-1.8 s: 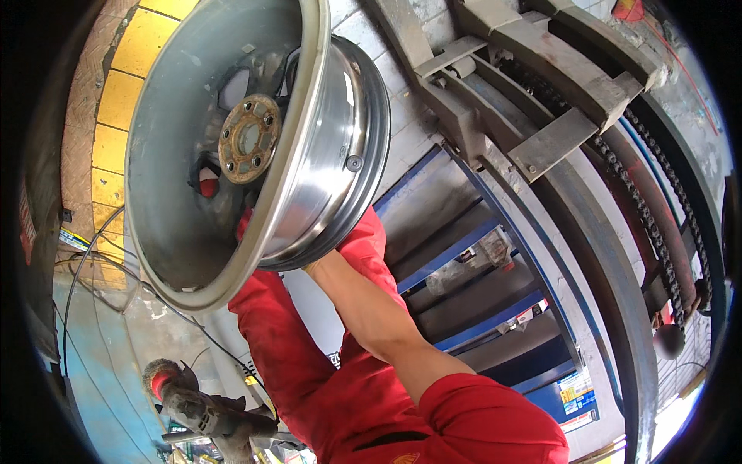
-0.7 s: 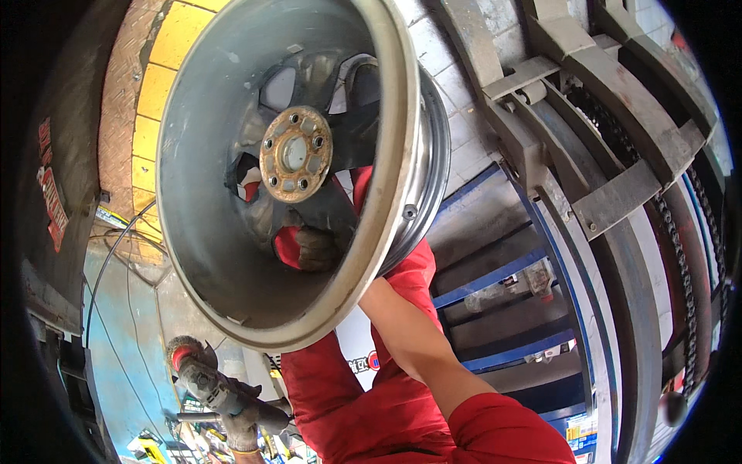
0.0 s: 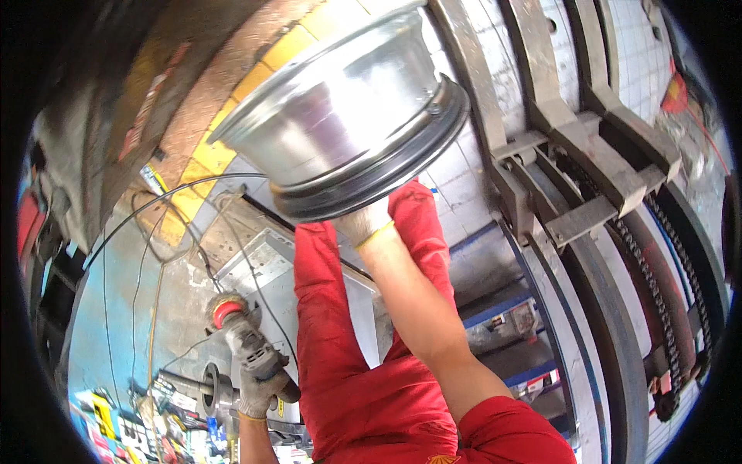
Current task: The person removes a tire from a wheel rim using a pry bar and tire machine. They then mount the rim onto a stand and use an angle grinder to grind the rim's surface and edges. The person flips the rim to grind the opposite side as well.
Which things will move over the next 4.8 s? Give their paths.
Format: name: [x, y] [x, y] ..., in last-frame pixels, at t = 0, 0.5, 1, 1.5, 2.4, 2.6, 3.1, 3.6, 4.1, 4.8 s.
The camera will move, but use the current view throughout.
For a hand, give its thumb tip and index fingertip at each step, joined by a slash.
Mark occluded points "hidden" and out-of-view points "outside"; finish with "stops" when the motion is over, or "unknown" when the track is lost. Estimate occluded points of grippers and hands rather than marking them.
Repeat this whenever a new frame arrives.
silver alloy wheel rim: [345, 116] [332, 95] [348, 81] [348, 81] [389, 88] [405, 103] [412, 128] [412, 133] [408, 136] [391, 139]
corded angle grinder: [253, 348] [262, 341] [368, 320] [515, 311] [527, 308] [502, 305] [490, 268] [409, 271] [409, 268] [418, 270]
left hand: [283, 378]/[271, 351] [293, 374]/[285, 355] [390, 391]/[348, 313] [497, 385]/[486, 316] [344, 79]/[321, 52] [412, 129]/[387, 102] [451, 165]/[441, 131] [446, 184]/[437, 152] [439, 186]/[426, 159] [390, 181]/[392, 144]
right hand: [351, 171]/[330, 153] [374, 144]/[350, 139] [347, 349]/[372, 314] [522, 315]/[512, 295] [499, 335]/[540, 301] [476, 326]/[530, 289] [471, 291]/[514, 254] [411, 292]/[436, 262] [410, 292]/[439, 260] [412, 297]/[448, 261]

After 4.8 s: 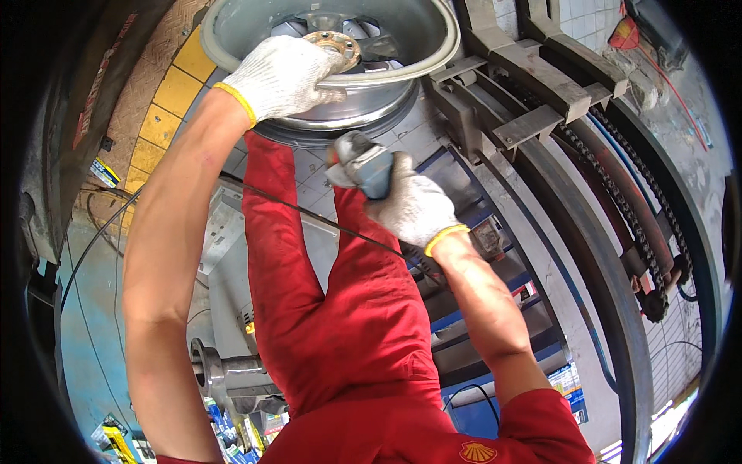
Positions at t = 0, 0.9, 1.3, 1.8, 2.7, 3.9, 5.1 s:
silver alloy wheel rim: [332, 63] [312, 61] [304, 60] [285, 42] [275, 54] [249, 63] [221, 63]
corded angle grinder: [373, 176] [372, 170] [417, 141] [425, 189] [327, 168] [384, 113] [397, 161]
left hand: [335, 91]/[333, 62] [271, 87]/[262, 59] [235, 89]/[224, 66] [331, 30]/[292, 8] [317, 64]/[297, 38] [244, 87]/[213, 67] [290, 67]/[266, 48]
right hand: [373, 202]/[402, 165] [363, 201]/[393, 156] [412, 172]/[442, 139] [411, 216]/[441, 176] [331, 198]/[359, 148] [383, 144]/[413, 109] [390, 190]/[422, 146]

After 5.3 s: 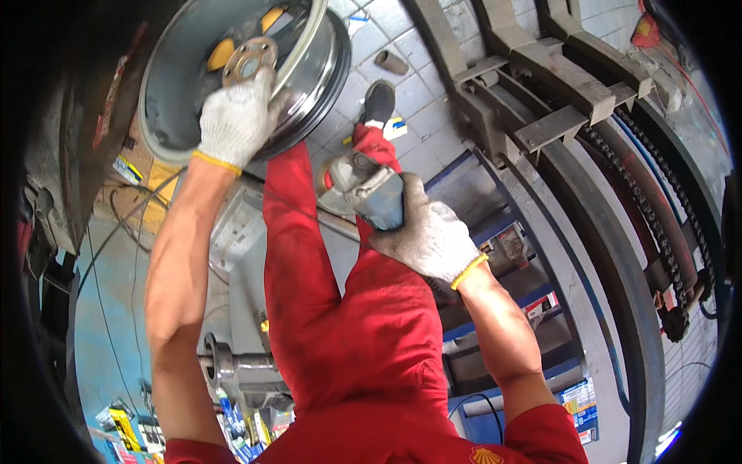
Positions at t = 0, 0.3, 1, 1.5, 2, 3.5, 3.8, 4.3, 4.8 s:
silver alloy wheel rim: [248, 70] [259, 79] [262, 65] [248, 59] [243, 55] [255, 83] [258, 84] [250, 78] [245, 74]
corded angle grinder: [380, 202] [364, 206] [321, 166] [364, 132] [346, 126] [376, 202] [349, 193] [325, 177] [347, 158]
left hand: [286, 95]/[269, 74] [299, 90]/[286, 66] [291, 69]/[294, 36] [259, 54]/[258, 26] [261, 59]/[256, 33] [282, 87]/[262, 66] [293, 94]/[283, 65] [285, 91]/[268, 72] [263, 83]/[259, 56]
right hand: [381, 235]/[406, 182] [367, 240]/[387, 183] [332, 196]/[352, 143] [362, 169]/[392, 120] [341, 169]/[376, 123] [380, 238]/[405, 182] [348, 225]/[376, 173] [327, 209]/[356, 163] [350, 193]/[380, 137]

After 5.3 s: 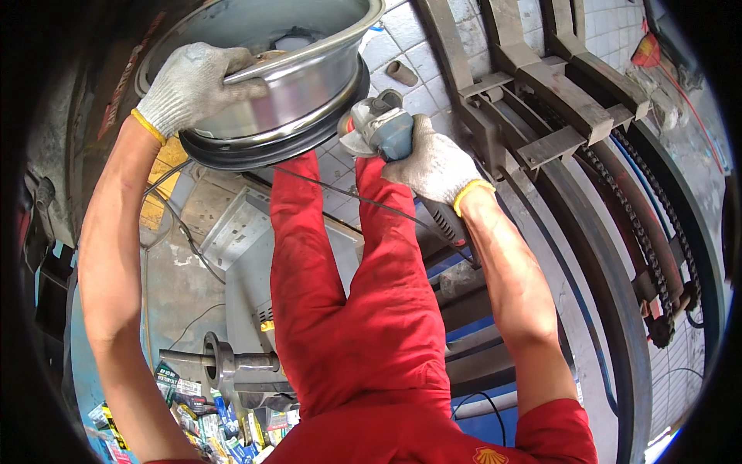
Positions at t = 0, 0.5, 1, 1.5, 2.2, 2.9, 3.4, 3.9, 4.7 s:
silver alloy wheel rim: [262, 74] [258, 76] [260, 70] [298, 81] [298, 80] [298, 81] [287, 82] stops
corded angle grinder: [392, 137] [376, 140] [432, 149] [399, 212] [343, 194] [349, 189] [391, 156] [408, 136] [386, 219]
left hand: [261, 90]/[241, 67] [247, 97]/[225, 79] [316, 64]/[293, 45] [304, 111]/[279, 88] [298, 108]/[282, 77] [292, 111]/[273, 84] [265, 107]/[240, 88] [254, 105]/[231, 89] [315, 97]/[287, 73]
right hand: [390, 172]/[418, 135] [378, 175]/[406, 135] [419, 174]/[451, 151] [397, 243]/[423, 201] [347, 223]/[369, 178] [354, 219]/[378, 172] [394, 187]/[415, 146] [411, 164]/[434, 134] [387, 250]/[411, 200]

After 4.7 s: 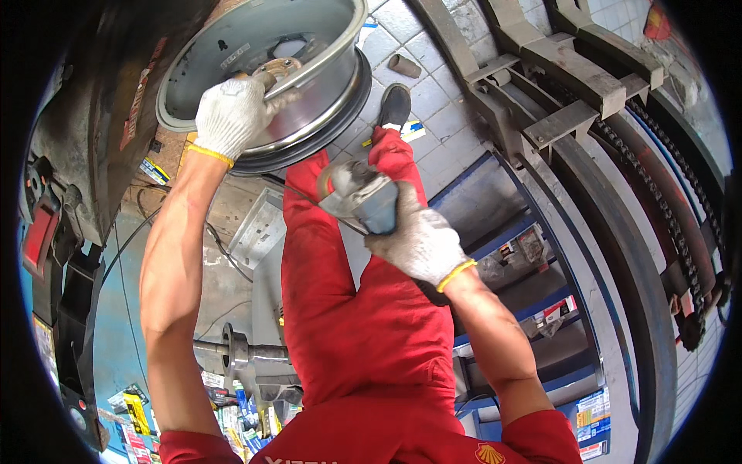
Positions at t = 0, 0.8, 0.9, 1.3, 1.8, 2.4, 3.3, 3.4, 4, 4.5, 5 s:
silver alloy wheel rim: [271, 81] [284, 82] [284, 83] [284, 80] [277, 81] [272, 81] [281, 93] [286, 95] [284, 98] [282, 96] [278, 94]
corded angle grinder: [376, 206] [354, 176] [377, 163] [357, 168] [396, 127] [401, 119] [359, 218] [346, 218] [321, 197] [328, 190] [380, 158]
left hand: [295, 95]/[271, 77] [306, 110]/[289, 72] [302, 112]/[283, 78] [294, 100]/[266, 76] [268, 105]/[240, 91] [249, 109]/[225, 97] [301, 118]/[279, 97] [307, 121]/[286, 100] [298, 127]/[277, 104] [299, 124]/[274, 98] [283, 113]/[261, 93]
right hand: [376, 237]/[402, 186] [354, 206]/[382, 166] [378, 194]/[407, 156] [361, 202]/[388, 151] [396, 159]/[421, 126] [401, 147]/[426, 117] [363, 247]/[384, 206] [352, 245]/[372, 206] [331, 222]/[351, 187] [331, 219]/[357, 181] [373, 189]/[410, 142]

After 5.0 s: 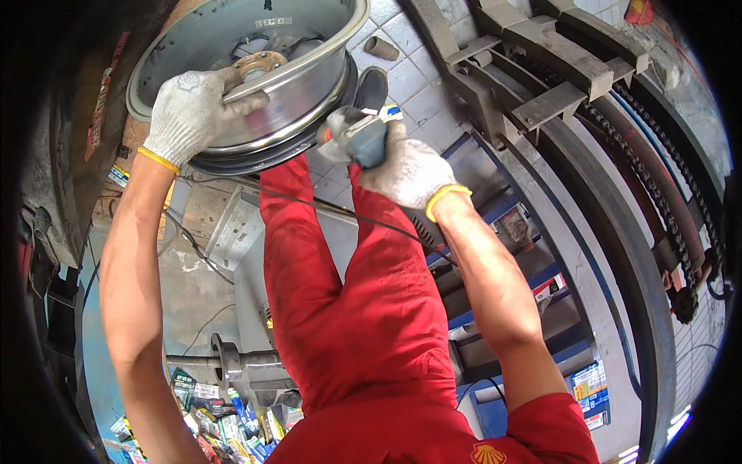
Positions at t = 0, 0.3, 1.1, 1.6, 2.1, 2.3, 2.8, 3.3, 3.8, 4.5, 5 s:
silver alloy wheel rim: [253, 79] [250, 77] [246, 77] [298, 87] [297, 84] [291, 83] [285, 79] [281, 77] [266, 76] [266, 82] [273, 78]
corded angle grinder: [366, 144] [339, 159] [395, 163] [316, 209] [328, 190] [372, 168] [341, 179] [337, 176] [403, 121] [306, 210] [280, 194]
left hand: [259, 100]/[233, 79] [255, 102]/[227, 83] [291, 87]/[275, 59] [309, 115]/[284, 89] [309, 113]/[286, 87] [299, 113]/[278, 87] [292, 101]/[264, 78] [281, 99]/[254, 77] [240, 102]/[217, 84] [305, 103]/[280, 78] [300, 102]/[269, 79]
right hand: [361, 178]/[398, 125] [351, 193]/[373, 140] [391, 196]/[420, 155] [327, 237]/[343, 197] [340, 219]/[356, 176] [376, 199]/[399, 161] [353, 211]/[374, 166] [350, 211]/[372, 162] [402, 150]/[428, 124] [316, 243]/[336, 196] [298, 223]/[310, 182]

